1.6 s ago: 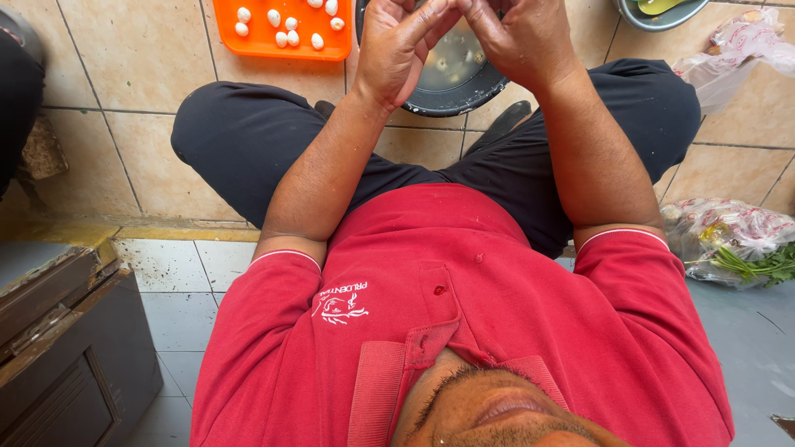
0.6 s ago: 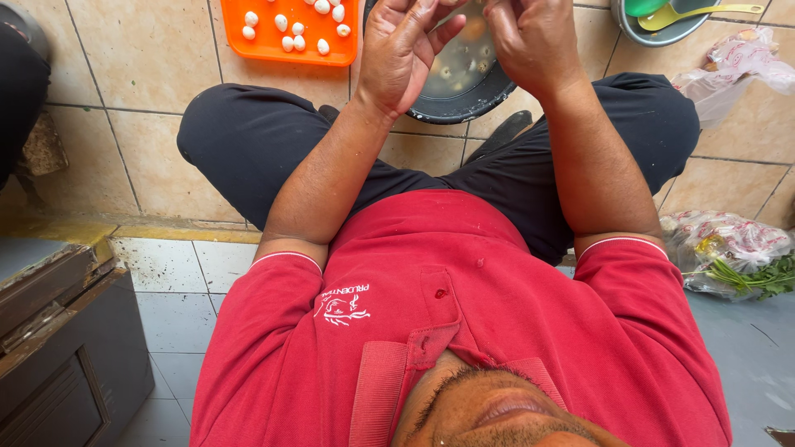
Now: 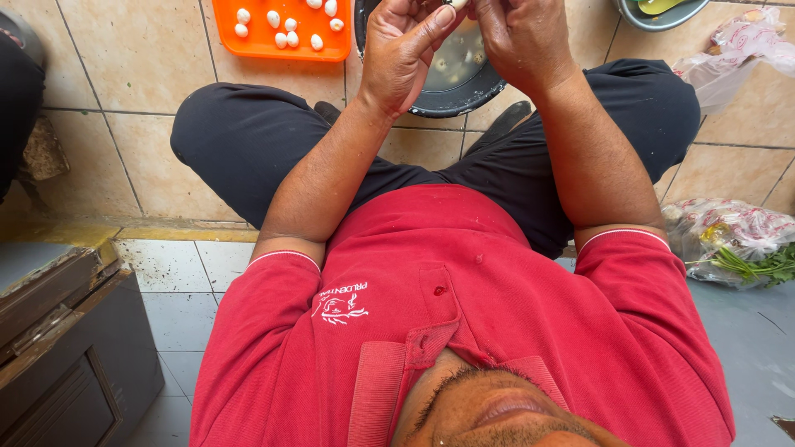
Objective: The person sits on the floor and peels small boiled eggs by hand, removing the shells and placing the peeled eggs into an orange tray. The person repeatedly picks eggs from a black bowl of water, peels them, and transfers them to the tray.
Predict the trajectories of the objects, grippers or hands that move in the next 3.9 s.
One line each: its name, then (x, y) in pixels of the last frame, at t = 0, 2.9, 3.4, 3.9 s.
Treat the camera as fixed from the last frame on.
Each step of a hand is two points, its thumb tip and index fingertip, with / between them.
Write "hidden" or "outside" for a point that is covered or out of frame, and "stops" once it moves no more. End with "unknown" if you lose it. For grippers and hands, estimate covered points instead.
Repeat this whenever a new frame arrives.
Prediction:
left hand: (445, 17)/outside outside (437, 8)/(449, 0) (431, 4)/outside

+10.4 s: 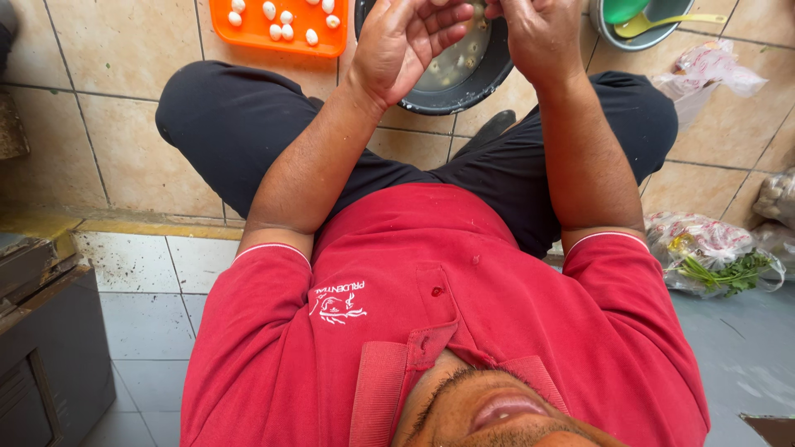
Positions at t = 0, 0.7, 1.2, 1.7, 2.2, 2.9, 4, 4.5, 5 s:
left hand: outside outside outside outside outside (434, 8)/outside (437, 0)/outside outside outside
right hand: outside (459, 8)/outside (412, 70)/(410, 64) (419, 8)/outside (405, 62)/(413, 53) (426, 40)/(430, 25) (373, 54)/(367, 35) (375, 32)/(374, 17) outside

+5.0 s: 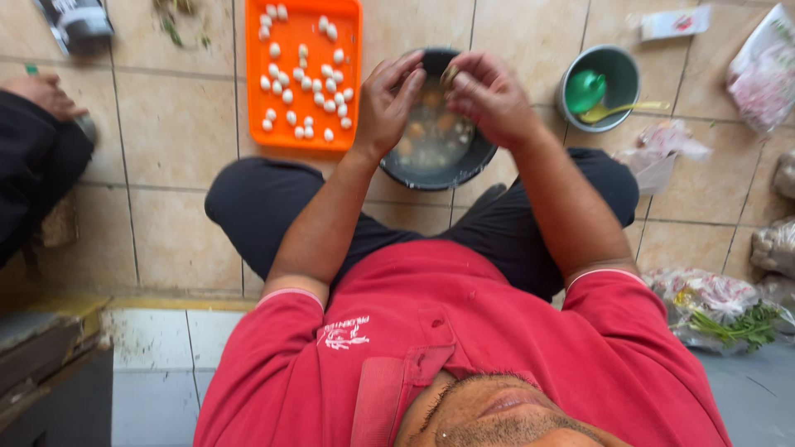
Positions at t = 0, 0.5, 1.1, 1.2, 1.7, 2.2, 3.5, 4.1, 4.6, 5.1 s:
small boiled quail egg: (450, 77) (448, 89) (446, 89) (444, 91) (452, 102) (433, 89) (450, 100) (460, 106) (449, 100) (453, 102)
left hand: (421, 77)/(421, 58) (445, 100)/(446, 82) (443, 101)/(443, 86) (444, 103)/(444, 85) (450, 114)/(449, 96) (422, 96)/(429, 85) (450, 111)/(449, 95) (453, 115)/(457, 101) (448, 109)/(450, 95) (448, 107)/(452, 96)
right hand: (460, 82)/(456, 72) (455, 89)/(454, 85) (453, 95)/(451, 88) (454, 95)/(452, 88) (463, 101)/(464, 95) (464, 115)/(460, 109) (463, 98)/(460, 99) (470, 101)/(470, 104) (461, 100)/(460, 103) unknown

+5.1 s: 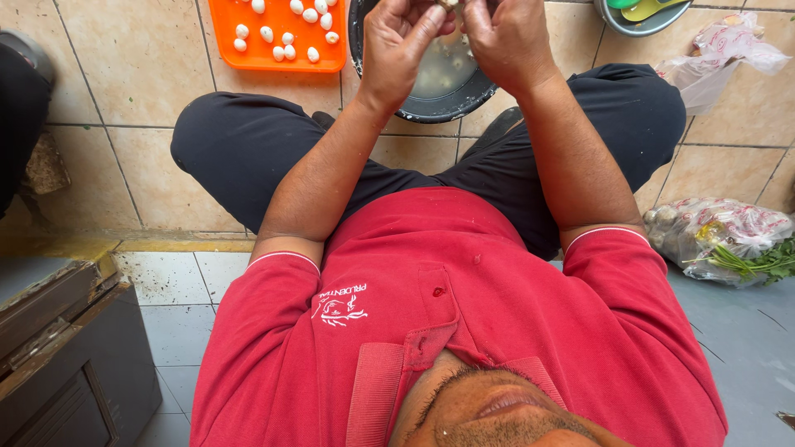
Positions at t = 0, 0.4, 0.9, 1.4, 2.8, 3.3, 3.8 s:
small boiled quail egg: (447, 4) (440, 2) (447, 6) (443, 6) (454, 13) (439, 7) (454, 19)
left hand: (440, 11)/outside (433, 12)/(442, 0) (449, 24)/(450, 1) (436, 16)/(446, 2) (453, 28)/(452, 4) (449, 18)/(444, 0) (455, 27)/(450, 14)

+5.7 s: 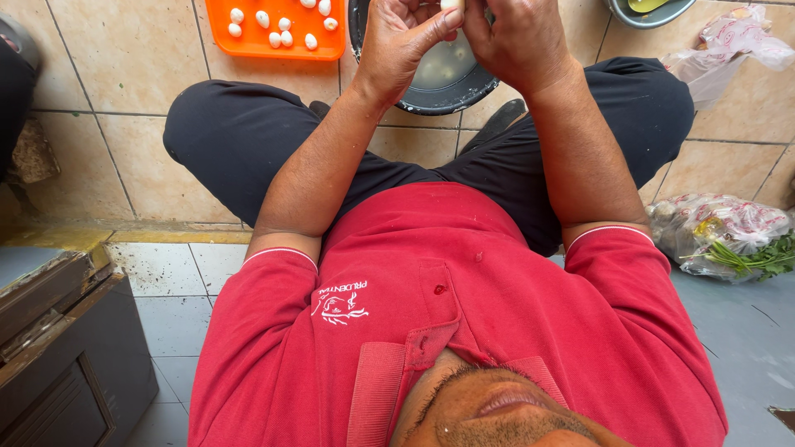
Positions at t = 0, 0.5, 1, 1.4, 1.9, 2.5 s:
left hand: (455, 17)/(454, 1) (453, 12)/outside outside (447, 5)/outside outside (449, 19)/outside

